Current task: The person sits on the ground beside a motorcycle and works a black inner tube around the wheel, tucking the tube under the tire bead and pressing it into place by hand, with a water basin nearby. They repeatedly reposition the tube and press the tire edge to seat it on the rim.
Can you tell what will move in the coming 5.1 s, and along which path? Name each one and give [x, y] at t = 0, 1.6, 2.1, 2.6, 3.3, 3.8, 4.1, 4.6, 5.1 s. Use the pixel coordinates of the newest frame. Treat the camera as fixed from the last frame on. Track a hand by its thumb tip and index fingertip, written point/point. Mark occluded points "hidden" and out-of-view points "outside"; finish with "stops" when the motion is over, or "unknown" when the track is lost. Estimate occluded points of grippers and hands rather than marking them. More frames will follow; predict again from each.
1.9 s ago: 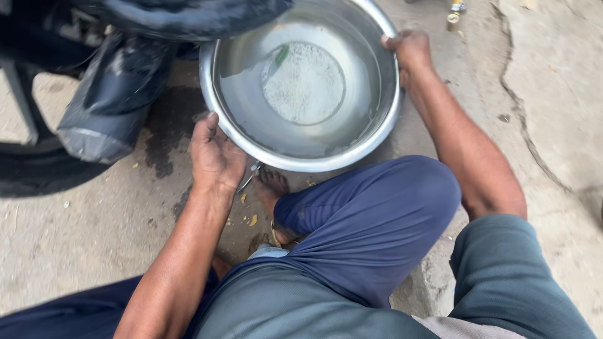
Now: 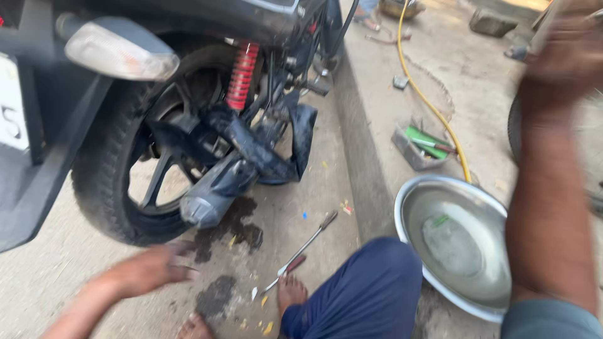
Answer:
black rubber inner tube: hidden hidden hidden hidden hidden hidden [163, 140] [196, 212] [187, 226]
motorcycle rear wheel with black tire: [160, 160] hidden hidden [166, 183] [161, 182] [158, 182] [153, 166] [158, 161] [158, 178]
right hand: [514, 44]/outside [129, 282]/[111, 263] unknown

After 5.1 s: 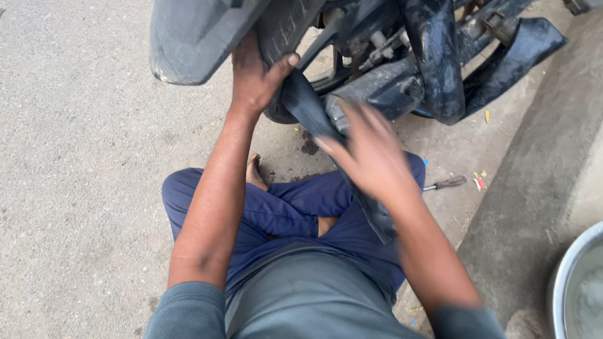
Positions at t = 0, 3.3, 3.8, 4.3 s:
black rubber inner tube: [325, 132] [308, 204] [338, 205] [320, 194]
motorcycle rear wheel with black tire: [311, 52] [329, 67] [314, 66] [325, 60]
left hand: [297, 59]/[253, 15] [340, 49]/[312, 42] [309, 54]/[277, 40] [312, 60]/[280, 46]
right hand: [320, 141]/[346, 98] [321, 180]/[325, 161] [400, 174]/[398, 141] [324, 106]/[330, 89]

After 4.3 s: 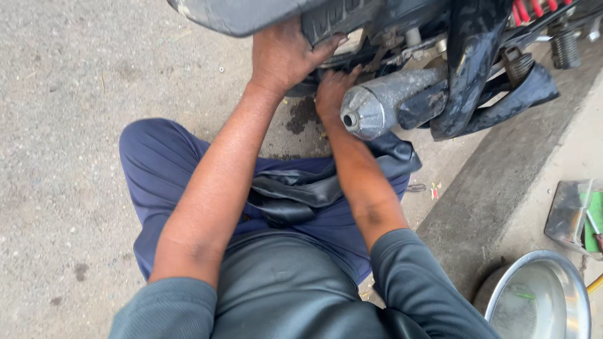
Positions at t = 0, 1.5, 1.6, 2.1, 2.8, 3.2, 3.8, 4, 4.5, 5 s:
black rubber inner tube: [311, 188] [341, 211] [358, 201] [382, 186] [293, 113] stops
motorcycle rear wheel with black tire: [339, 38] hidden hidden [299, 62] [295, 41] [284, 41] [320, 33] [322, 35] [343, 32] [346, 41]
right hand: [321, 87]/[332, 70] [364, 259]/[368, 234] [422, 240]/[422, 230] [465, 218]/[492, 220] [249, 85]/[269, 57] [257, 88]/[273, 68] [279, 97]/[269, 76] [291, 106]/[298, 84] [323, 64]/[310, 26] [297, 104]/[298, 72]

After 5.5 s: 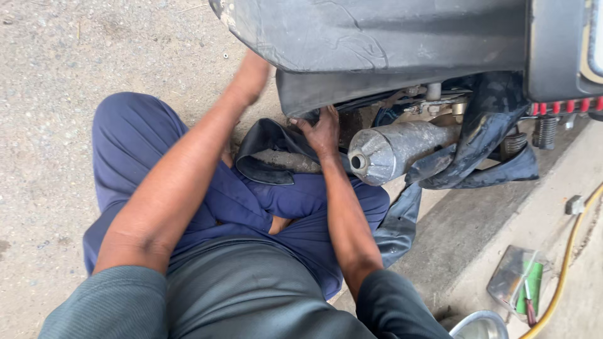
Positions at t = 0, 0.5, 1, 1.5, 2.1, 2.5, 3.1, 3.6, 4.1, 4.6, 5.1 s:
motorcycle rear wheel with black tire: [353, 89] [355, 85] [359, 80] [363, 77] [361, 73] [368, 64] [366, 68] [369, 73] [366, 71] [369, 74] [381, 73]
left hand: [276, 30]/[282, 19] [274, 43]/[298, 42] [271, 30]/[297, 38] [281, 29]/[296, 29] [310, 25]/[311, 23] [298, 17]/[302, 2] [283, 20]/[299, 20] [315, 24]/[313, 14] [287, 23]/[292, 14] [295, 27]/[301, 19] [340, 27]/[336, 16]
right hand: [290, 118]/[313, 99] [298, 111]/[304, 87] [295, 121]/[297, 79] [307, 108]/[303, 76] [306, 108]/[303, 85] [303, 118]/[307, 78] [304, 103]/[304, 73] [299, 108]/[301, 75] [307, 121]/[309, 87] [309, 107]/[307, 73] [297, 118]/[300, 85]

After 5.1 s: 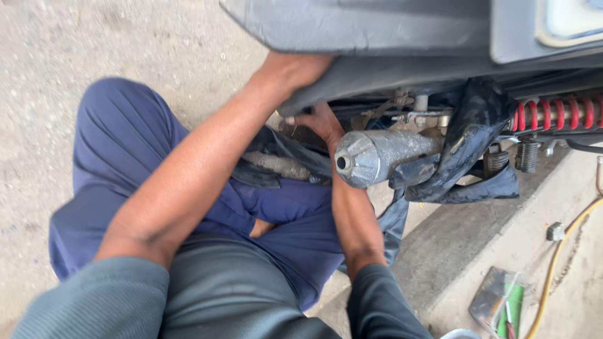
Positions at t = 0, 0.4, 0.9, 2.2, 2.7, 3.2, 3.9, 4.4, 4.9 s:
motorcycle rear wheel with black tire: [372, 83] [356, 83] [354, 91] [384, 70] [375, 64] [381, 73] [368, 63] [372, 69] [374, 27]
left hand: [334, 33]/[332, 24] [291, 36]/[298, 25] [281, 31]/[288, 28] [302, 5]/outside [283, 11]/[292, 11] [282, 14]/[290, 8] [279, 12]/[287, 14] [287, 3]/outside [260, 5]/outside
right hand: [288, 121]/[294, 90] [296, 115]/[302, 78] [293, 126]/[313, 110] [295, 88]/[285, 74] [290, 115]/[304, 94] [300, 90]/[293, 65] [284, 90]/[279, 71] [283, 111]/[285, 81] [275, 101]/[257, 79]

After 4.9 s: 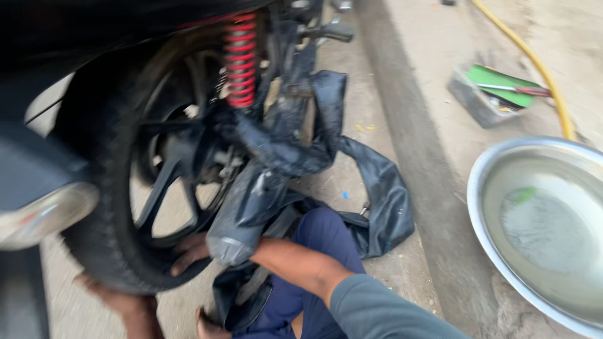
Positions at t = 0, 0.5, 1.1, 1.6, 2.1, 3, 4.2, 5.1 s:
black rubber inner tube: [363, 226] [363, 226] [363, 226] [363, 226] [363, 226] [363, 226] [363, 226] [234, 277]
motorcycle rear wheel with black tire: [155, 169] [174, 154] [142, 161] [159, 170] [182, 173] [172, 208] [184, 242] [184, 242]
left hand: [95, 270]/[97, 244] [117, 250]/[122, 230] [99, 259]/[109, 239] [75, 269]/[76, 249] [102, 273]/[106, 253] [99, 269]/[117, 243] unknown
right hand: [173, 277]/[168, 272] [141, 277]/[146, 280] [168, 284]/[167, 279] [208, 266]/[206, 251] [199, 239]/[190, 225] [216, 253]/[207, 230] [239, 247]/[222, 221] [269, 225]/[270, 214]

